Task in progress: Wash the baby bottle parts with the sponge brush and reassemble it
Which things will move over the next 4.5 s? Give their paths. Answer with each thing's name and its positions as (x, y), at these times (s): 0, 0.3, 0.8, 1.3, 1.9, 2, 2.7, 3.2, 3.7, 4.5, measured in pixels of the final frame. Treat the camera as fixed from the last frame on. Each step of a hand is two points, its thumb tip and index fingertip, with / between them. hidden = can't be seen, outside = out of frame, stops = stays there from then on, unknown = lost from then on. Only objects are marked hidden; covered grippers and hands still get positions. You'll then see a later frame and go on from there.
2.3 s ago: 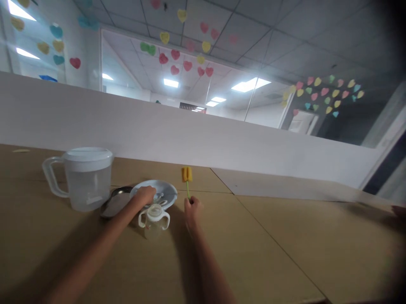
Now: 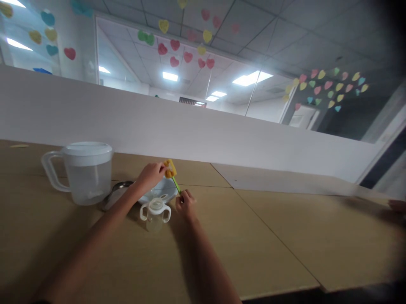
yellow sponge brush with green handle: (173, 176) (172, 175) (171, 177) (170, 177) (183, 176) (189, 174) (178, 174) (175, 175) (173, 176) (178, 175)
clear bottle nipple: (166, 168) (165, 169) (165, 169) (164, 169) (161, 164) (160, 165) (137, 171) hidden hidden hidden
left hand: (167, 168)/(166, 171) (165, 167)/(165, 171) (165, 171)/(164, 172) (166, 169)/(163, 171) (161, 166)/(159, 167) (160, 167)/(159, 167) (137, 172)/(136, 174) (127, 190)/(128, 192) (148, 192)/(156, 185) (165, 155)/(166, 154)
right hand: (181, 198)/(178, 200) (181, 198)/(178, 200) (180, 198)/(177, 201) (180, 199)/(177, 201) (187, 194)/(185, 193) (189, 191)/(189, 186) (182, 190)/(181, 187) (179, 192)/(178, 188) stops

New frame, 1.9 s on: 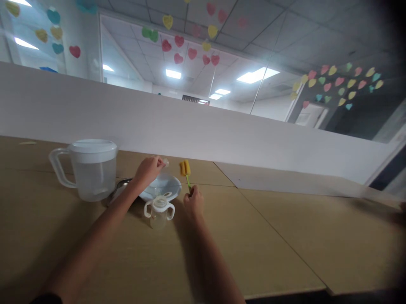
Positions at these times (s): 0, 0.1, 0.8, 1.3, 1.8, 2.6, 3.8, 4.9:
yellow sponge brush with green handle: (187, 175) (192, 173) (181, 173) (178, 173) (177, 174) (182, 174) (182, 176) (191, 172)
clear bottle nipple: (165, 162) (164, 164) (141, 169) hidden hidden hidden hidden hidden
clear bottle cap: hidden hidden hidden hidden hidden (170, 162) (157, 155) hidden
left hand: (165, 164)/(163, 165) (164, 165)/(163, 165) (141, 170)/(140, 172) (131, 188)/(132, 189) (152, 190)/(159, 183) (169, 153)/(170, 152) (160, 159)/(157, 151) (136, 183)/(139, 175)
right hand: (190, 193)/(188, 191) (193, 189)/(193, 185) (185, 189)/(185, 185) (183, 190)/(182, 186) (182, 191)/(181, 187) (184, 191)/(182, 187) (185, 193)/(182, 187) (190, 190)/(187, 187)

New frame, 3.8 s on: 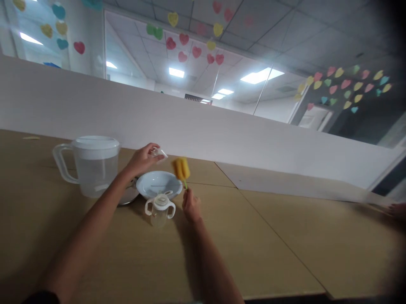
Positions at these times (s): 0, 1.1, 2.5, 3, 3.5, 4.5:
yellow sponge brush with green handle: (183, 175) (192, 171) (180, 173) stops
small translucent bottle insert: hidden hidden (172, 160) (144, 169) hidden hidden
white bottle collar ring: hidden hidden (162, 190) (162, 190) (162, 190) (178, 158)
left hand: (162, 158)/(159, 150) (137, 181)/(140, 173) (170, 163)/(170, 159) (147, 166)/(138, 170) (138, 190)/(136, 183) (178, 160)/(176, 156)

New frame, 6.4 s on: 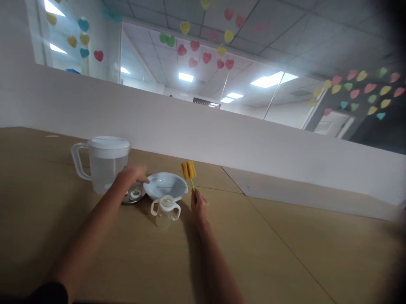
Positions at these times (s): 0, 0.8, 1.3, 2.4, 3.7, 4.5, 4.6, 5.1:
yellow sponge brush with green handle: (190, 177) (190, 173) (194, 169) (172, 178) (176, 182) (189, 170) (196, 172) (199, 180)
baby bottle with white handles: (166, 212) (177, 174) (175, 165) (156, 168) (167, 174) (156, 164) (160, 167) (172, 170)
left hand: (160, 181)/(150, 179) (179, 180)/(181, 166) (179, 171)/(178, 155) (162, 171)/(166, 171) (168, 177)/(179, 176) (157, 168)/(168, 168) (162, 172)/(172, 172) (176, 170)/(178, 146)
right hand: (193, 193)/(191, 190) (190, 191)/(187, 190) (201, 187)/(198, 185) (183, 193)/(177, 187) (180, 189)/(182, 194) (195, 185)/(192, 190) (201, 185)/(197, 189) (204, 190)/(199, 196)

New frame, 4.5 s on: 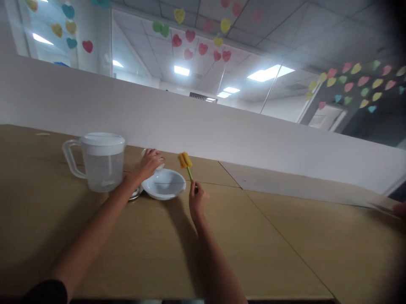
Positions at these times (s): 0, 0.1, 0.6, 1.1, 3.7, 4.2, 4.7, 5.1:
yellow sponge brush with green handle: (187, 166) (193, 168) (197, 176) (192, 184) (188, 192) (189, 180) stops
baby bottle with white handles: (153, 160) (158, 164) (170, 166) (172, 198) (164, 207) stops
clear bottle nipple: hidden hidden hidden hidden hidden hidden (142, 163) (159, 163)
left hand: (154, 165)/(166, 165) (159, 169)/(170, 169) (174, 166)/(175, 142) (178, 196)/(188, 182) (136, 182)/(138, 182) unknown
right hand: (193, 181)/(190, 186) (199, 180)/(196, 185) (202, 185)/(197, 191) (197, 190)/(195, 196) (188, 182)/(187, 185) (190, 180)/(189, 182) (191, 177)/(187, 178) (183, 194)/(177, 190)

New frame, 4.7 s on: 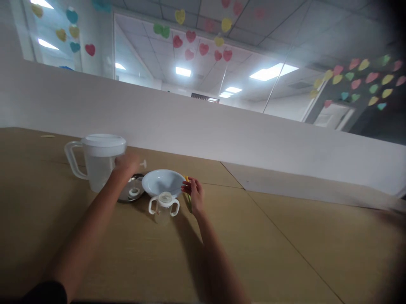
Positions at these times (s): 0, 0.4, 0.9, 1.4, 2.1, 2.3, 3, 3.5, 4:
clear bottle nipple: (143, 164) (159, 164) (167, 169) (168, 172) (175, 179) (176, 178) (175, 181) (175, 183) (172, 177)
left hand: (140, 166)/(137, 167) (161, 169)/(160, 171) (168, 171)/(165, 177) (170, 172)/(172, 174) (174, 180)/(170, 184) (175, 180)/(174, 185) (176, 180)/(176, 184) (176, 182)/(173, 187) (169, 176)/(166, 181)
right hand: (192, 178)/(187, 179) (183, 195)/(177, 190) (167, 207)/(160, 205) (168, 204)/(161, 201) (177, 191)/(170, 186) (177, 189)/(170, 186) (174, 189)/(172, 185) (177, 186)/(174, 184) (182, 189)/(178, 187)

